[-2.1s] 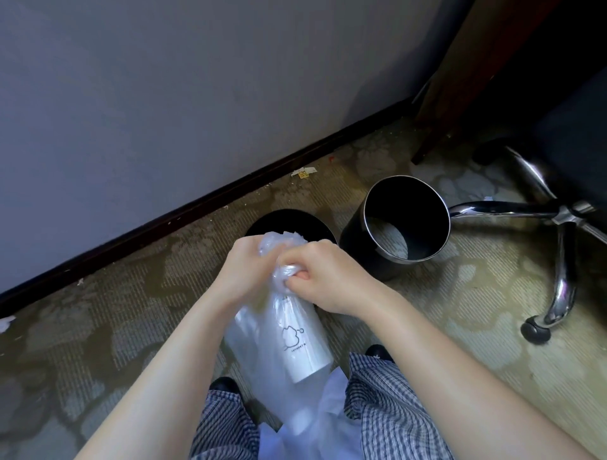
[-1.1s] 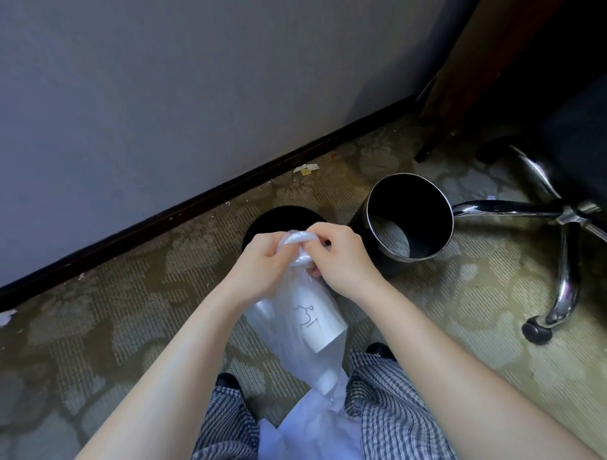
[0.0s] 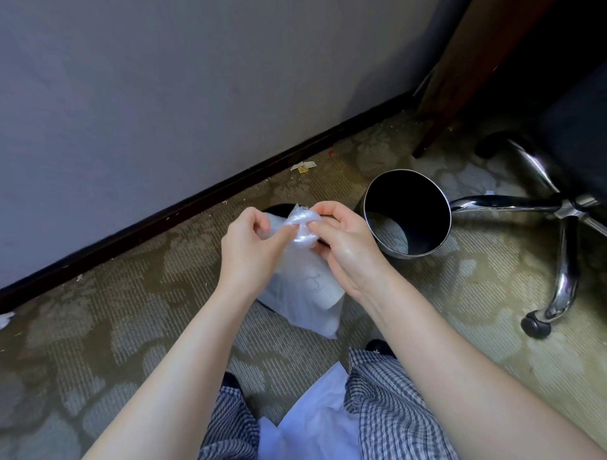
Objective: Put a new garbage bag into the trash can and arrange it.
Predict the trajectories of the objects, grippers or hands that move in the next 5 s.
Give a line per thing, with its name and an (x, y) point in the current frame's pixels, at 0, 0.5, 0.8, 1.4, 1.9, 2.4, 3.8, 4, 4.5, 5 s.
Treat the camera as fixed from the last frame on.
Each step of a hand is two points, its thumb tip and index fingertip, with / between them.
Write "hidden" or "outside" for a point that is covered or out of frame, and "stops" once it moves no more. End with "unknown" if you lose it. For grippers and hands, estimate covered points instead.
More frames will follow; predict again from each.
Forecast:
clear garbage bag with bottles and cup: (302, 280) (300, 252) (284, 246) (299, 260) (307, 250) (308, 257) hidden hidden hidden hidden
left hand: (290, 223)/(274, 237) (289, 246)/(303, 260) (304, 242)/(303, 255) (297, 245)/(302, 260) (299, 225)/(312, 256) (308, 239)/(301, 264) unknown
right hand: (306, 227)/(305, 214) (280, 252)/(259, 222) (284, 237)/(270, 208) (312, 228)/(304, 228) (291, 251)/(297, 268) (307, 226)/(313, 240) unknown

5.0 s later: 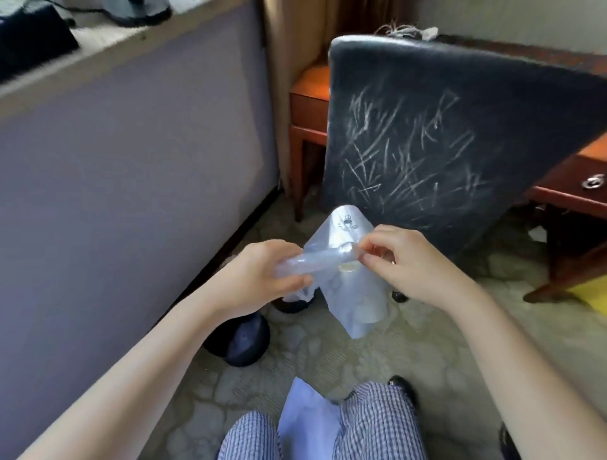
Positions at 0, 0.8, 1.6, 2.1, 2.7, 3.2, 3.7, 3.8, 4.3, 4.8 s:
clear garbage bag with bottles and cup: (348, 270) outside outside outside outside outside outside outside hidden hidden
left hand: (313, 277)/(305, 268) outside outside outside outside outside outside outside outside outside
right hand: (357, 252)/(358, 259) outside outside outside unknown

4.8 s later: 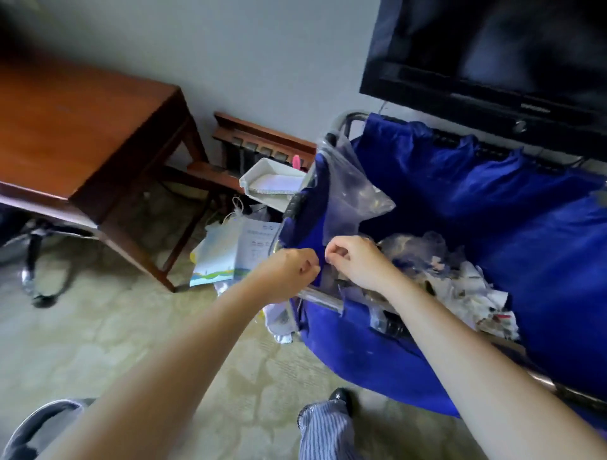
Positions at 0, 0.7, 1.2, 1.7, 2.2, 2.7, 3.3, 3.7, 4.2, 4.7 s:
black trash can shell with chrome rim: (46, 429) (46, 429) (46, 429) (46, 429) (46, 429) (46, 429) (46, 429) (46, 429) (49, 449) (45, 450)
left hand: (314, 266)/(312, 268) outside outside outside outside outside outside outside (20, 444)/(8, 436) (24, 439)/(2, 454)
right hand: (331, 257)/(327, 262) (37, 386)/(48, 387) (19, 363)/(24, 369) outside/(2, 389) outside outside outside outside (75, 448)/(94, 447) (86, 438)/(75, 453)

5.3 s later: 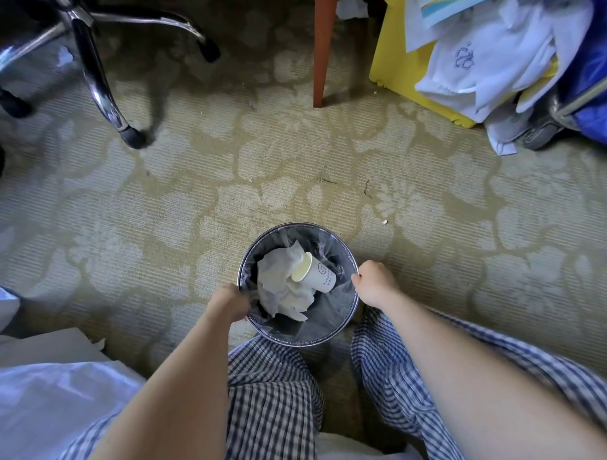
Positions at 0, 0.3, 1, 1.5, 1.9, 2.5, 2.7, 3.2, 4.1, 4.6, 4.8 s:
black trash can shell with chrome rim: (299, 285) (298, 283) (304, 291) (436, 316) outside (468, 188) (434, 203) (407, 230) stops
left hand: (243, 298)/(236, 304) (240, 293)/(230, 299) (208, 290)/(191, 305) (187, 311)/(149, 386) (505, 159)/(424, 217) (412, 188)/(400, 188) (388, 204)/(373, 199) (370, 238)/(358, 237) (245, 260)/(231, 257) (214, 283)/(232, 298) (225, 278)/(253, 292)
right hand: (355, 275)/(365, 288) (358, 270)/(365, 280) (397, 272)/(421, 310) outside outside (532, 206)/(548, 230) (491, 216)/(501, 235) (450, 250)/(450, 267) (374, 249)/(366, 263) (363, 273)/(347, 287) (357, 270)/(342, 290)

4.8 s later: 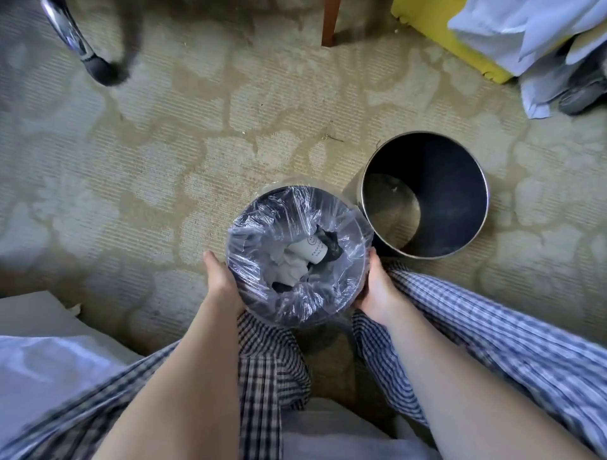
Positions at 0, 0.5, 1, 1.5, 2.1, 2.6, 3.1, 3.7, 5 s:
clear garbage bag with paper cup and tissues: (299, 255) (301, 258) (314, 269) (317, 303) (327, 321) (318, 303) (320, 347) (347, 272) (377, 260)
left hand: (211, 246)/(244, 262) (216, 258)/(228, 270) (246, 244)/(236, 262) (251, 246)/(216, 296) (316, 240)/(331, 271) (310, 208)/(317, 251) (431, 331)/(353, 339) (310, 215)/(300, 238) (217, 215)/(226, 207)
right hand: (364, 243)/(344, 264) (370, 254)/(366, 256) (371, 246)/(375, 245) (399, 231)/(418, 231) (335, 250)/(319, 204) (374, 234)/(353, 239) (395, 215)/(385, 203) (457, 209)/(465, 112) (517, 164)/(508, 184)

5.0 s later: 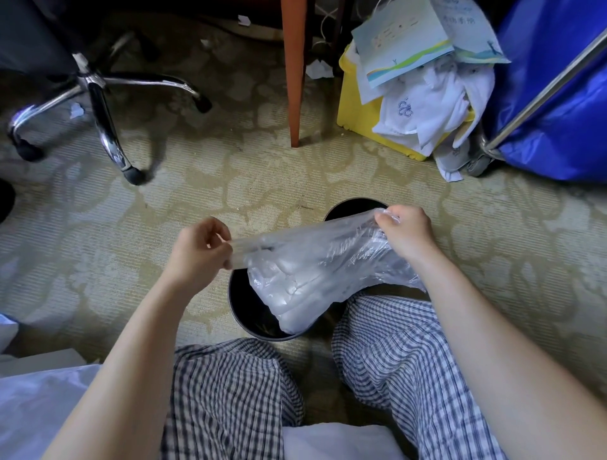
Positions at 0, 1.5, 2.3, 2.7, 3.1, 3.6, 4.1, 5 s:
clear garbage bag with paper cup and tissues: (315, 269) (309, 284) (310, 241) (318, 250) (296, 252) (310, 266) (288, 260) (279, 246)
left hand: (224, 248)/(229, 242) (318, 254)/(316, 257) (287, 248)/(281, 203) (311, 234)/(291, 268) (257, 233)/(272, 244) (255, 201)/(316, 211) (273, 230)/(273, 250) (283, 217)/(282, 230)
right hand: (381, 211)/(386, 222) (288, 211)/(289, 192) (318, 217)/(328, 221) (328, 218)/(315, 219) (285, 222)/(281, 224) (290, 224)/(297, 231) (293, 240)/(288, 234) (284, 270)/(281, 270)

